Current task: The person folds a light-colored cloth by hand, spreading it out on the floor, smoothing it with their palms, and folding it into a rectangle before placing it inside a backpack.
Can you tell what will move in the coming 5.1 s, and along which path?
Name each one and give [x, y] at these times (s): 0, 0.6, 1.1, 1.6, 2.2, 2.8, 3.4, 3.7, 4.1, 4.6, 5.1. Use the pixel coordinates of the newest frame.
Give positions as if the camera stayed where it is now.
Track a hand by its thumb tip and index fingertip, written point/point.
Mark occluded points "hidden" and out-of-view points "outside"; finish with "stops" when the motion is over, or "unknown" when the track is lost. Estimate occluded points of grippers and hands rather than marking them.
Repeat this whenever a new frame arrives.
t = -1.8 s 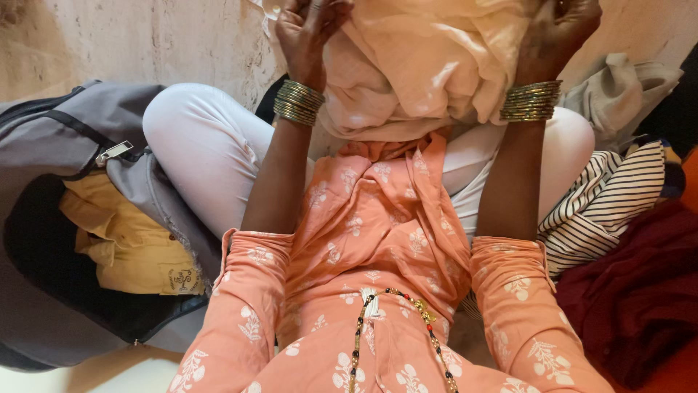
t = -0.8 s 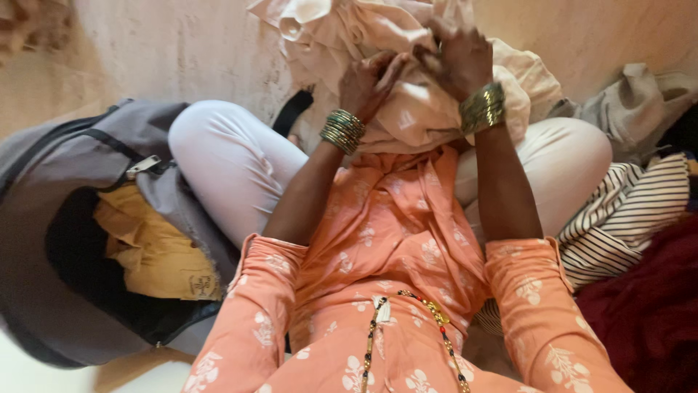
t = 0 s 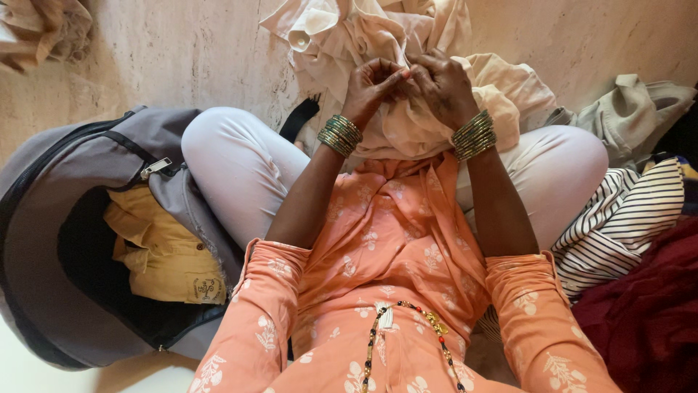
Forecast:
cream-colored shirt: [406, 74] [410, 74] [405, 78] [405, 79] [397, 75] [397, 76] [408, 69] [422, 65] [405, 62] [407, 58] [438, 40]
left hand: [403, 73]/[403, 73] [404, 72]/[408, 72] [388, 55]/[394, 58] [386, 53]/[392, 55] [387, 50]/[396, 60] [394, 56]/[390, 48] [370, 49]/[373, 40] [338, 38]/[343, 34] [328, 48]/[297, 44] [293, 38]/[284, 30] [348, 41]/[344, 21]
right hand: [414, 66]/[410, 56] [440, 39]/[445, 37] [407, 54]/[411, 48] [407, 59]/[406, 47] [396, 60]/[404, 57] [404, 52]/[404, 47] [463, 55]/[458, 47] [560, 19]/[549, 9] [469, 59]/[491, 22] [518, 39]/[516, 6] [434, 74]/[451, 82]

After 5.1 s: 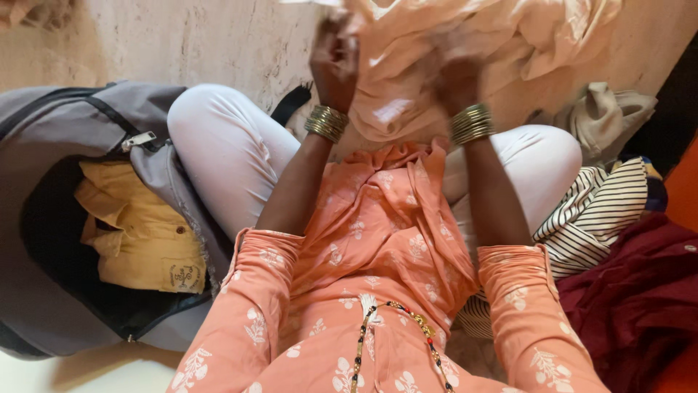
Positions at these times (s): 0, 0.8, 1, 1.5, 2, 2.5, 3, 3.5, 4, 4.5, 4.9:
cream-colored shirt: [436, 46] [438, 49] [438, 48] [427, 46] [415, 55] [421, 47] [423, 41] [402, 31] [440, 34] [439, 31] [418, 35]
left hand: [352, 39]/[348, 18] [310, 29]/[280, 24] [305, 20]/[294, 6] [332, 29]/[313, 19] [279, 39]/[286, 33] [300, 29]/[295, 5] [308, 57]/[326, 25] [285, 10]/outside [399, 86]/[369, 26] [340, 13]/outside [297, 4]/outside
right hand: [429, 80]/[445, 89] [366, 100]/[382, 63] [384, 90]/[383, 86] [440, 31]/[445, 33] [411, 54]/[415, 52] [401, 106]/[421, 79] [432, 64]/[432, 51] [456, 49]/[469, 30] [424, 62]/[429, 51] [522, 41]/[528, 35] [520, 43]/[528, 36]

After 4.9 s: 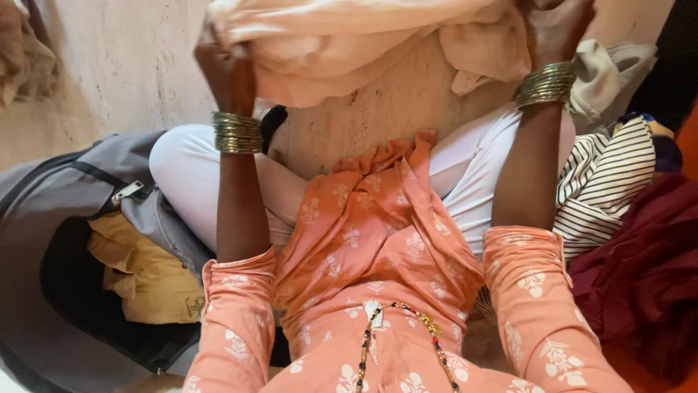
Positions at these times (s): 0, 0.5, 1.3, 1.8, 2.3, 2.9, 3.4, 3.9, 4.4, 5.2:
cream-colored shirt: [376, 35] [358, 43] [376, 34] [383, 68] [383, 41] [387, 23] [363, 8] [376, 13] [370, 40] [376, 60]
left hand: [235, 34]/[234, 16] [162, 14]/[182, 6] [324, 73]/[294, 28] [276, 43]/[258, 29] [233, 11]/[214, 20] [270, 41]/[246, 69] [192, 20]/[193, 28] [297, 36]/[286, 7] [210, 20]/[208, 20] [210, 43]/[216, 41]
right hand: [496, 17]/[505, 7] [484, 32]/[494, 21] [456, 39]/[468, 9] [515, 24]/[523, 12] outside [427, 63]/[436, 40] [445, 22]/[450, 5] [428, 35]/[438, 25] [423, 56]/[415, 58] [505, 35]/[537, 20]

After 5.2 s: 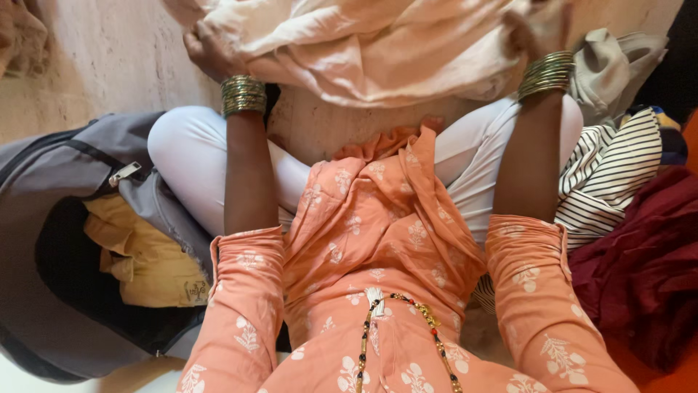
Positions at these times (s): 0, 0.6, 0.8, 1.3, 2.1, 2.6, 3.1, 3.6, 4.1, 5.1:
cream-colored shirt: [376, 46] [369, 40] [370, 40] [384, 31] [359, 55] [368, 51] [371, 37] [382, 28] [370, 33] outside
left hand: [202, 21]/[210, 20] [225, 11]/[221, 4] [225, 10]/[221, 4] [351, 56]/[336, 37] [247, 39]/[243, 40] [261, 29]/outside [356, 81]/outside [378, 112]/[337, 32] [306, 21]/outside outside
right hand: [505, 25]/[536, 11] [358, 105]/[369, 82] [355, 87]/[358, 84] [364, 56]/[371, 55] [416, 95]/[413, 82] [507, 3]/[514, 15] [409, 42]/[423, 3] [470, 52]/outside [393, 39]/outside outside

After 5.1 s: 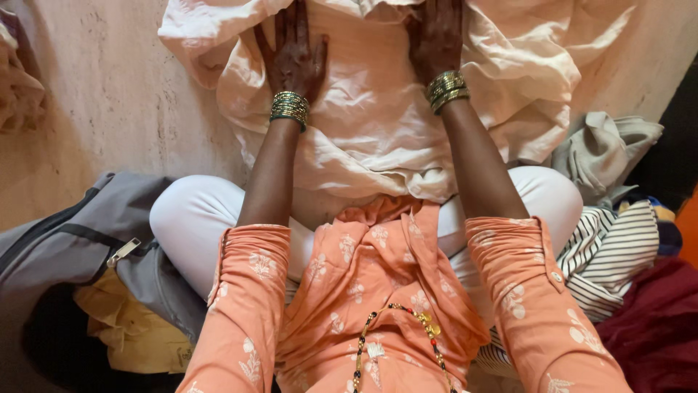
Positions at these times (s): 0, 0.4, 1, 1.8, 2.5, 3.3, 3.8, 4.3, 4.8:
cream-colored shirt: [376, 76] [381, 73] [398, 78] [400, 79] [399, 91] [394, 96] [392, 88] [381, 82] [377, 80]
left hand: [325, 37]/outside [317, 32]/outside [319, 62]/[295, 21] [244, 64]/[215, 84] [338, 129]/[321, 112] [251, 132]/[241, 133] [286, 105]/[268, 72] [275, 101]/[247, 76] [289, 102]/[264, 68]
right hand: [406, 20]/[427, 0] [411, 5]/outside [574, 14]/[577, 9] [579, 78]/[596, 65] [346, 143]/[355, 130] [344, 168]/[346, 161] [286, 115]/[280, 82] [329, 95]/[349, 59] [294, 102]/[305, 63]

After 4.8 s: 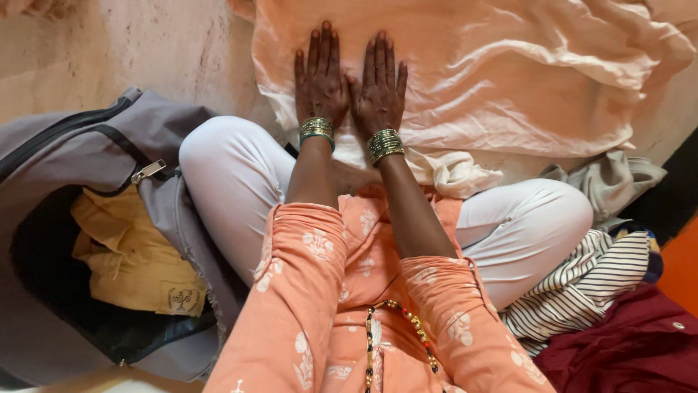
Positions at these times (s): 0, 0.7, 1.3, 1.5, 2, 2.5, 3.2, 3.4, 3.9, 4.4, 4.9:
cream-colored shirt: [442, 76] [436, 83] [442, 78] [432, 78] [433, 81] [436, 88] [450, 93] [450, 90] [449, 90] [451, 90] [443, 92]
left hand: [346, 75]/[331, 34] [342, 73]/[332, 33] [342, 69]/[331, 31] [341, 71]/[331, 33] [340, 70]/[331, 32] [345, 76]/[334, 40] [433, 103]/[432, 67] [432, 102]/[431, 66] [430, 103]/[431, 66] [429, 103]/[434, 67] [430, 104]/[437, 67]
right hand: [352, 77]/[375, 41] [467, 80]/[502, 54] [373, 90]/[394, 55] [432, 88]/[461, 59] [376, 92]/[400, 59] [458, 94]/[493, 67] [433, 101]/[458, 66] [433, 101]/[458, 67] [444, 101]/[476, 68] [505, 93]/[539, 68] [557, 94]/[588, 86]

